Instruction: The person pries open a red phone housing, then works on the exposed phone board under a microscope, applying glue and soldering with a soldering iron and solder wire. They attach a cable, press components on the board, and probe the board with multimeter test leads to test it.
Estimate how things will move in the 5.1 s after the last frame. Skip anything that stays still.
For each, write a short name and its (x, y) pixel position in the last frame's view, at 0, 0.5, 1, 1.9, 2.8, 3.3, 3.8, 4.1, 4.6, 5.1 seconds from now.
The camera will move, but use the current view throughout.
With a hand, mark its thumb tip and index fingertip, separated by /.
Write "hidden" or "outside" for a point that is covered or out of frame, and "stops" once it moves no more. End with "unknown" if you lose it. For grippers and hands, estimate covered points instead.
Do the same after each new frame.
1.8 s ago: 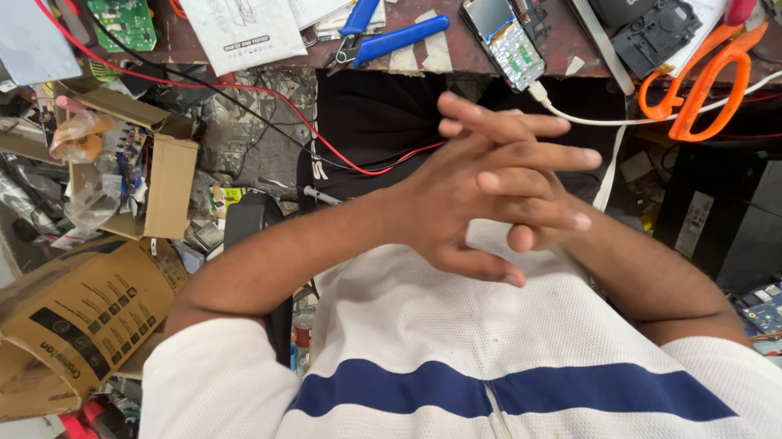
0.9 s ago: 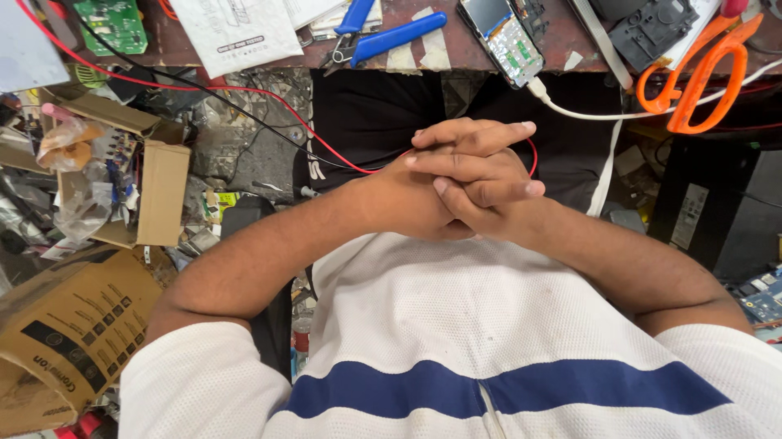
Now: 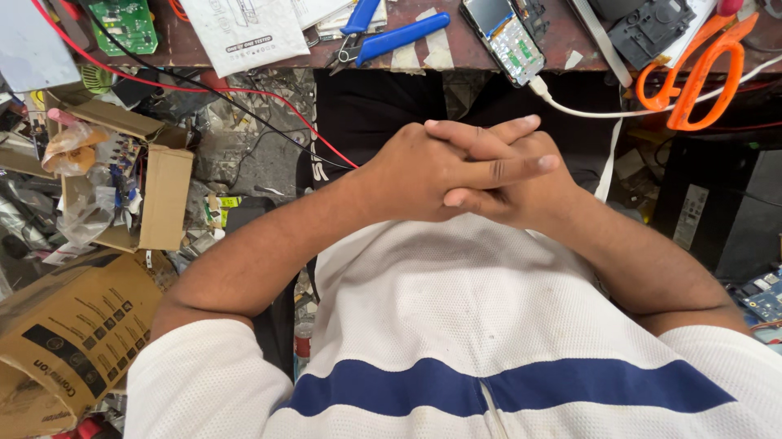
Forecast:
left hand: (486, 182)/(543, 167) (483, 180)/(530, 146) (479, 171)/(527, 138) (455, 79)/(505, 37) (456, 80)/(504, 38) (451, 77)/(496, 38) (463, 69)/(496, 33) (457, 73)/(496, 35) stops
right hand: (445, 199)/(438, 129) (442, 186)/(437, 110) (444, 186)/(437, 118) (552, 64)/(538, 48) (559, 68)/(537, 51) (563, 79)/(537, 53) (565, 81)/(538, 54) (560, 84)/(542, 57) (557, 89)/(539, 50) (555, 84)/(540, 49)

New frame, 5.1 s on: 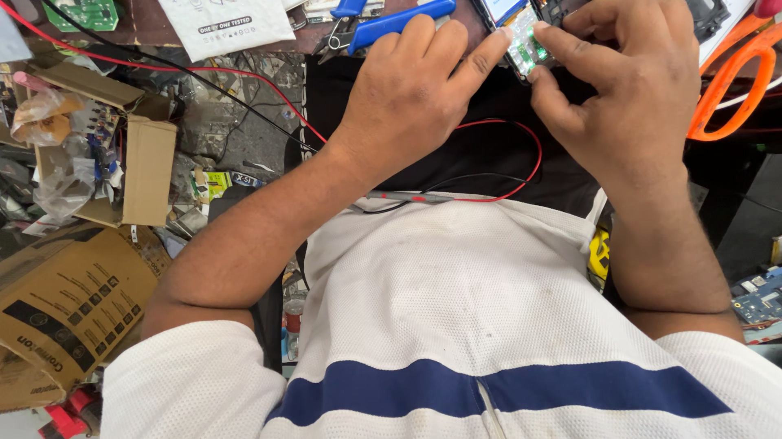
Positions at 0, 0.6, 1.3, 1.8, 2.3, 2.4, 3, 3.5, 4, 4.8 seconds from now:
right hand: (563, 83)/(550, 44) (562, 87)/(555, 43) (561, 90)/(554, 44) (558, 80)/(554, 40) (554, 81)/(554, 43) (557, 82)/(554, 42) (556, 81)/(553, 40) (557, 80)/(555, 39) (560, 81)/(556, 43) (555, 51)/(542, 37)

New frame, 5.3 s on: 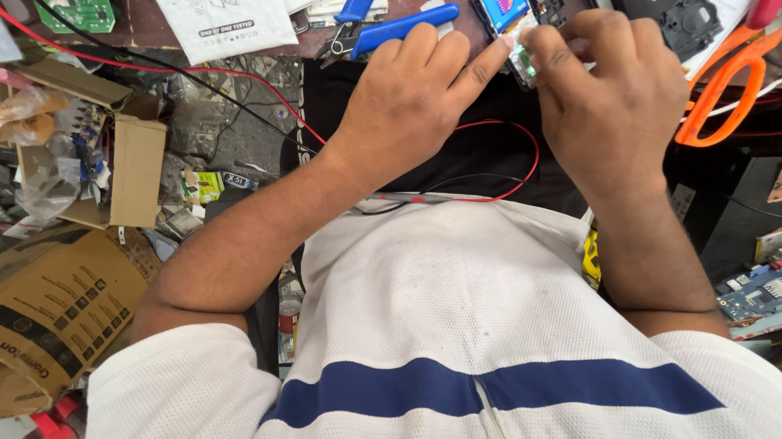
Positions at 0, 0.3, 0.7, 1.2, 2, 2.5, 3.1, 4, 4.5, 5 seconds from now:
right hand: (554, 61)/(541, 42) (556, 62)/(543, 45) (551, 64)/(541, 44) (522, 92)/(540, 48) (520, 89)/(541, 52) (520, 87)/(536, 51) (522, 93)/(538, 51) (526, 99)/(543, 60) stops

